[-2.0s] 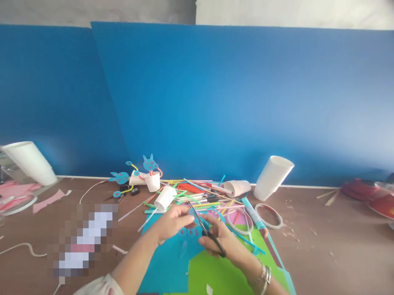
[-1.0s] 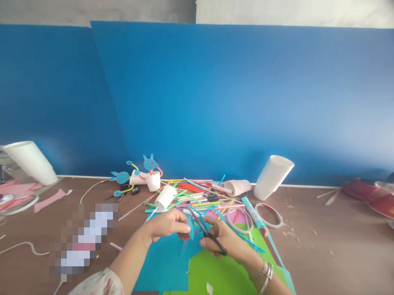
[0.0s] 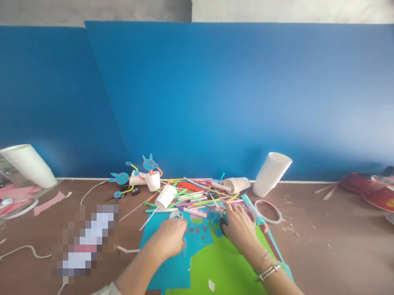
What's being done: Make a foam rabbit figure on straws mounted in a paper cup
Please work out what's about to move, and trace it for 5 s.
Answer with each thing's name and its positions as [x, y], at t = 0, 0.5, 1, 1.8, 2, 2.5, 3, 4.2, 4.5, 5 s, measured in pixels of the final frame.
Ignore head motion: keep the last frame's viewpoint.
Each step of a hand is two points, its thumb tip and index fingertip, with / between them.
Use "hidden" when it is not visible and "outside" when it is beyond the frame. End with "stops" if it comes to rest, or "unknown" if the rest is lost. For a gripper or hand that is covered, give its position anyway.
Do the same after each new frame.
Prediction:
black-handled scissors: [222, 221] [232, 255] [217, 274] [201, 259] [202, 259] [200, 256] [198, 257] [225, 232] [210, 225] [223, 205]
blue foam piece with drawn rabbit face: [199, 231] [201, 233] [198, 233] [197, 230] [198, 230] [199, 230] [199, 230] [200, 230] [201, 231] [205, 212]
large blue foam sheet: [172, 261] [174, 261] [173, 264] [172, 263] [172, 263] [172, 262] [171, 264] [170, 264] [171, 264] [156, 240]
left hand: [179, 241]/[185, 236] [183, 234]/[186, 232] [181, 238]/[188, 231] [178, 237]/[185, 241] [179, 237]/[185, 242] [181, 239]/[189, 228] [182, 239]/[188, 223] [182, 240]/[189, 225] [181, 243]/[189, 225] [195, 242]/[194, 218]
right hand: [226, 220]/[224, 204] [233, 269]/[246, 287] [214, 289]/outside [195, 270]/[200, 291] [196, 270]/[202, 289] [194, 267]/[197, 280] [187, 260]/[195, 281] [219, 239]/[220, 232] [209, 235]/[206, 224] [212, 212]/[216, 202]

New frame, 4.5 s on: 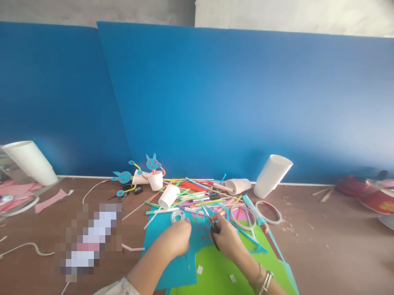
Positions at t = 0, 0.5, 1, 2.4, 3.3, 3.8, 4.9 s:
black-handled scissors: [212, 225] [227, 205] [209, 219] stops
blue foam piece with drawn rabbit face: [204, 230] [210, 211] [195, 199] [196, 203] stops
large blue foam sheet: [177, 261] [177, 251] stops
left hand: [185, 241]/[192, 224] [198, 241]/[197, 217] [194, 197]/[194, 197] [203, 205]/[200, 205] [203, 204]/[199, 206] [203, 204]/[199, 201] [202, 205]/[199, 202]
right hand: [211, 234]/[208, 224] [216, 211]/[219, 202] [201, 220]/[199, 220] [201, 223]/[200, 226] [200, 222]/[201, 227] [198, 223]/[201, 228] [199, 225]/[204, 228]

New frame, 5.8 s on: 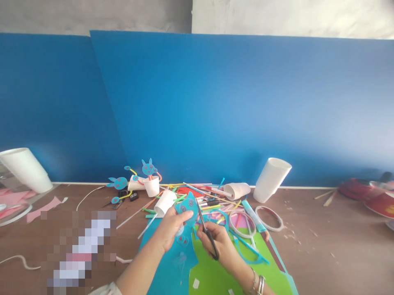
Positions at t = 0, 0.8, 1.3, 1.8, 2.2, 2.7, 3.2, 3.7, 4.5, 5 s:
black-handled scissors: [205, 229] [205, 230] [204, 231] [204, 232] [204, 233] [204, 233] [204, 233] [203, 236] [204, 240] [204, 242]
blue foam piece with drawn rabbit face: [188, 210] [187, 210] [185, 211] [186, 214] [185, 215] [185, 217] [185, 218] [183, 220] [181, 224] [179, 227]
left hand: [196, 211]/[196, 207] [196, 208]/[196, 205] [192, 210]/[191, 207] [195, 214]/[194, 211] [193, 215]/[193, 210] [192, 220]/[191, 213] [193, 221]/[192, 215] [192, 224]/[193, 218] [187, 229]/[188, 216] [184, 233]/[186, 225]
right hand: [193, 235]/[199, 238] [193, 233]/[199, 240] [193, 236]/[199, 242] [193, 235]/[199, 241] [193, 238]/[199, 243] [194, 240]/[198, 243] [193, 240]/[199, 244] [194, 243]/[200, 247] [197, 248]/[201, 253] [197, 251]/[203, 258]

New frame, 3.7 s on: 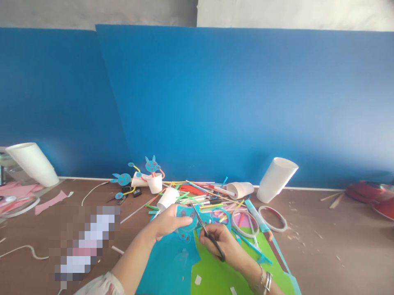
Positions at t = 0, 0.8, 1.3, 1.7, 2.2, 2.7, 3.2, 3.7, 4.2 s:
black-handled scissors: [206, 234] [206, 238] [206, 240] [207, 242] [211, 229] [229, 215] [209, 228] stops
blue foam piece with drawn rabbit face: [186, 217] [184, 222] [182, 224] [181, 226] [180, 231] [205, 213] [195, 206] stops
left hand: [196, 221]/[196, 215] [190, 227]/[191, 214] [187, 230]/[189, 223] [185, 231]/[187, 223] [184, 242]/[183, 237] [211, 223]/[209, 214] [198, 209]/[197, 208] [202, 212]/[200, 208] [200, 212]/[198, 209]
right hand: [196, 241]/[203, 244] [199, 245]/[203, 251] [200, 248]/[205, 255] [201, 251]/[206, 256] [201, 237]/[204, 238] [214, 215]/[219, 212] [199, 229]/[199, 229] [199, 229]/[202, 234] [199, 228]/[204, 235]

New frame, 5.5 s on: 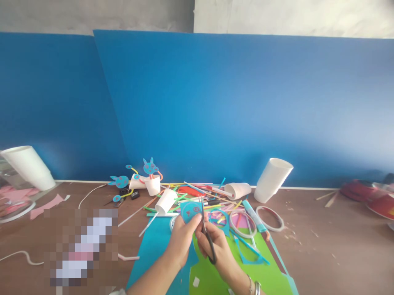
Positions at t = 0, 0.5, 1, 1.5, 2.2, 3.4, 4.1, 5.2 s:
left hand: [202, 214]/[200, 213] [202, 214]/[203, 213] [201, 215]/[201, 214] [203, 216]/[205, 214] [197, 212]/[192, 207] [200, 213]/[200, 211] stops

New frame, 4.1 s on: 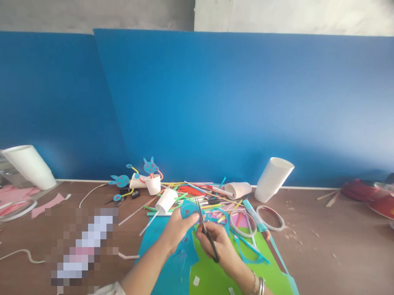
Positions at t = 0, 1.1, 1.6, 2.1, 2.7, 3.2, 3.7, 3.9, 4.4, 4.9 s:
left hand: [201, 213]/[202, 210] [200, 217]/[200, 211] [195, 220]/[194, 204] unknown
right hand: [193, 235]/[199, 238] [194, 237]/[201, 241] [194, 239]/[199, 242] [194, 240]/[199, 244] [193, 234]/[199, 237] [196, 231]/[198, 235] [195, 233]/[199, 235] [194, 235]/[199, 237] [195, 232]/[200, 218] [196, 233]/[200, 219]

